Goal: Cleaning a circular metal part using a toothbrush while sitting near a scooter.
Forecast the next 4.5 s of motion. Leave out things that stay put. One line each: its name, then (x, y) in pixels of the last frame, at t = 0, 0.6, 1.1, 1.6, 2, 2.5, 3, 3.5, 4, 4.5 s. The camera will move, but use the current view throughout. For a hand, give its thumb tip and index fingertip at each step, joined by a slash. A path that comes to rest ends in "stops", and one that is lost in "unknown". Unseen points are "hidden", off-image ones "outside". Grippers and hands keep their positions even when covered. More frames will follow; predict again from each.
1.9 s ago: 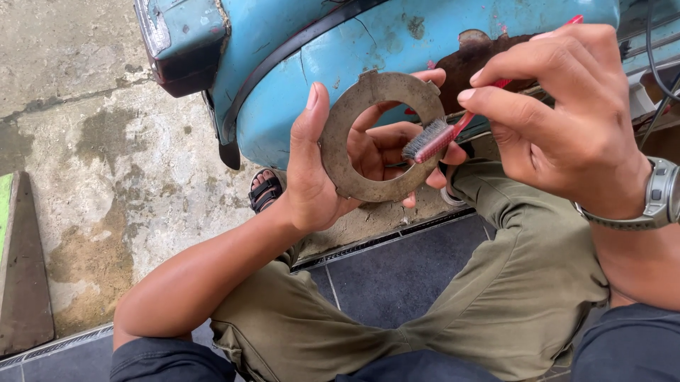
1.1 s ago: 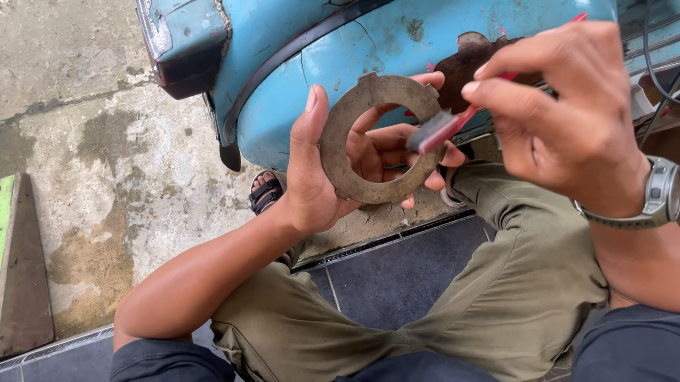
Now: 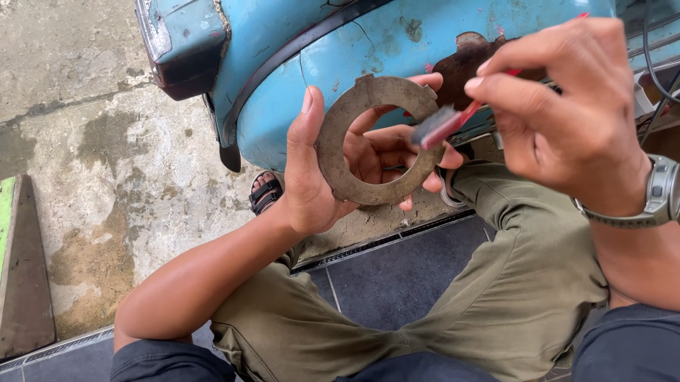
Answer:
red toothbrush: (499, 83) (494, 89) (494, 90) (504, 78) (490, 93) (502, 80) (503, 78) (504, 79) (492, 89) (484, 77)
right hand: (495, 86)/(469, 91) (504, 86)/(467, 99) (500, 90)/(464, 101) (501, 82)/(472, 88) (490, 95)/(461, 104) (500, 83)/(471, 89) (503, 80)/(473, 87) (500, 87)/(469, 92) (499, 83)/(465, 98) (477, 73)/(456, 80)

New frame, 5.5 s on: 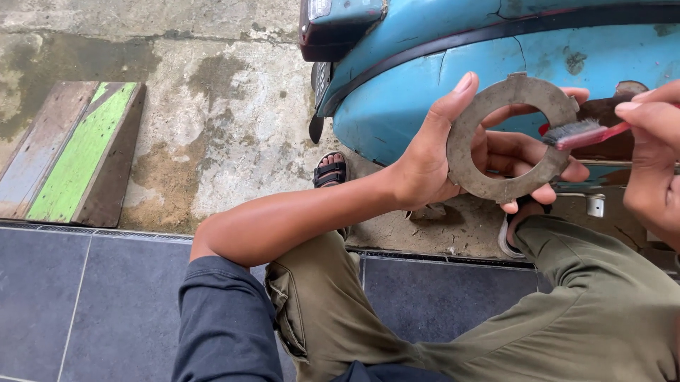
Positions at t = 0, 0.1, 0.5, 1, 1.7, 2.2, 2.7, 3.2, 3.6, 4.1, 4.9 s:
red toothbrush: (629, 124) (625, 132) (648, 124) (654, 128) (651, 132) (651, 136) (648, 135) (652, 131) (672, 119) (679, 116) (655, 125)
left hand: (470, 77)/(576, 98) (473, 78)/(578, 98) (478, 77)/(586, 96) (476, 74)/(586, 95) (475, 73)/(587, 97) (473, 71)/(588, 96) (475, 73)/(588, 94) (473, 74)/(582, 95) (475, 75)/(576, 88) (477, 75)/(571, 85) (485, 75)/(572, 87)
right hand: (640, 122)/(618, 110) (631, 128)/(613, 115) (653, 123)/(632, 113) (659, 120)/(639, 112) (654, 123)/(632, 116) (655, 123)/(635, 115) (652, 122)/(627, 120) (646, 121)/(623, 123) (660, 111)/(627, 119) (676, 115)/(643, 116) (661, 132)/(631, 123)

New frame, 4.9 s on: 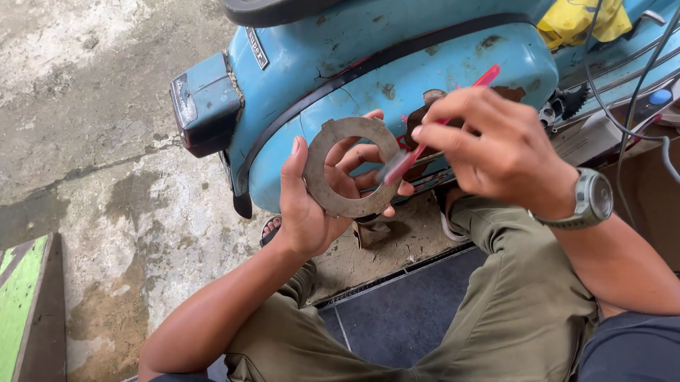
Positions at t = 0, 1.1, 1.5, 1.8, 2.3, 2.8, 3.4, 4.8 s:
red toothbrush: (439, 125) (446, 122) (457, 108) (457, 105) (453, 111) (446, 122) (450, 115) (452, 118)
right hand: (446, 128)/(424, 130) (443, 125)/(427, 130) (447, 118)/(450, 117) (448, 116)/(452, 119) (449, 117)/(450, 120) (444, 127)/(444, 130) stops

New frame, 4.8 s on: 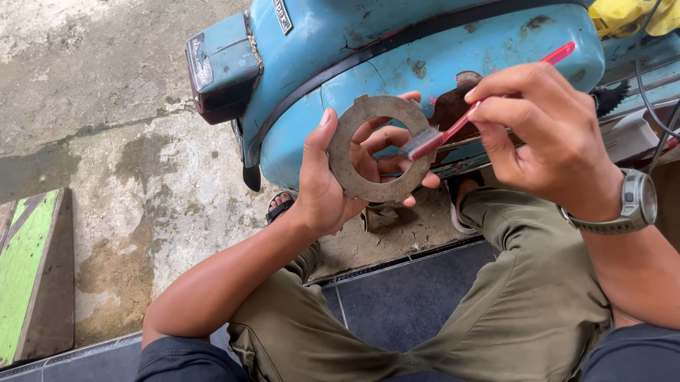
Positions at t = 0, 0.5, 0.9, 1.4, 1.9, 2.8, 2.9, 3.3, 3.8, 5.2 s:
red toothbrush: (488, 103) (491, 97) (488, 101) (487, 105) (499, 89) (497, 90) (485, 106) (497, 92) (484, 106) (495, 91)
right hand: (479, 107)/(481, 112) (482, 102)/(481, 105) (479, 104)/(474, 107) (479, 106)/(471, 111) (485, 94)/(479, 102) (483, 96)/(477, 102) (477, 105)/(470, 110) (486, 95)/(479, 100) (475, 106)/(470, 110) (482, 96)/(476, 103)

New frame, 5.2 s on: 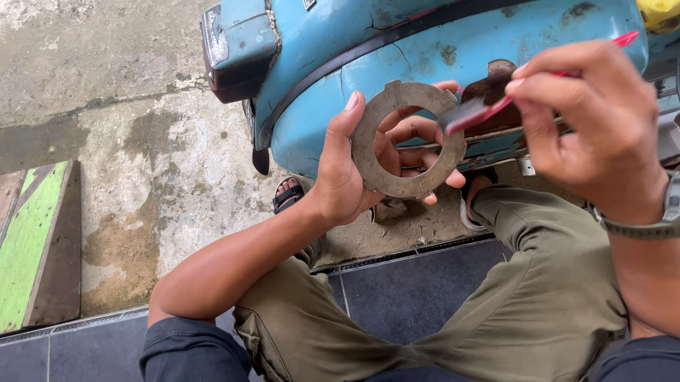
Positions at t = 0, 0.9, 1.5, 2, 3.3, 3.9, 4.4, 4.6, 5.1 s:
ring-shaped metal clutch plate: (408, 139) (406, 139) (417, 151) (446, 200) (424, 214) (488, 249) (485, 237) (474, 239) (473, 256)
red toothbrush: (537, 83) (537, 83) (549, 93) (607, 145) (560, 170) (623, 201) (614, 203) (594, 203) (596, 217)
left hand: (359, 95)/(453, 88) (356, 96)/(451, 87) (365, 111)/(460, 93) (397, 155)/(499, 131) (356, 159)/(487, 141) (451, 194)/(548, 189) (450, 188)/(531, 192) (435, 193)/(519, 184) (431, 217)/(519, 193)
right hand: (521, 87)/(514, 94) (520, 90)/(513, 94) (531, 100)/(519, 105) (598, 150)/(563, 152) (557, 162)/(513, 173) (607, 193)/(577, 200) (595, 195)/(574, 200) (576, 197)/(560, 201) (574, 211)/(564, 212)

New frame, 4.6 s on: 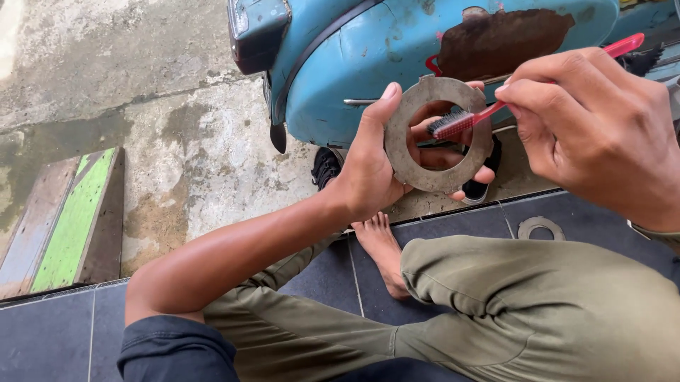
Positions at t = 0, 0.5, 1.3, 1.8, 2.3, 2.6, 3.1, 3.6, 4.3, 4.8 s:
ring-shaped metal clutch plate: (438, 134) (432, 141) (452, 131) (440, 74) (414, 75) (413, 85) (403, 82) (399, 77) (405, 80) (392, 78)
red toothbrush: (534, 90) (534, 98) (557, 104) (546, 48) (511, 41) (500, 57) (496, 65) (491, 73) (506, 63) (479, 50)
left hand: (397, 84)/(477, 88) (388, 92)/(472, 89) (407, 76)/(497, 73) (387, 23)/(479, 13) (350, 46)/(430, 18) (355, 58)/(436, 36) (350, 58)/(427, 34) (345, 56)/(420, 28) (347, 58)/(427, 25) (330, 67)/(401, 30)
right hand: (521, 89)/(507, 92) (517, 97)/(508, 98) (550, 94)/(538, 96) (542, 40)/(540, 35) (507, 36)/(497, 35) (500, 56)/(488, 55) (494, 66)/(482, 53) (491, 71)/(493, 64) (511, 59)/(506, 57) (482, 46)/(473, 46)

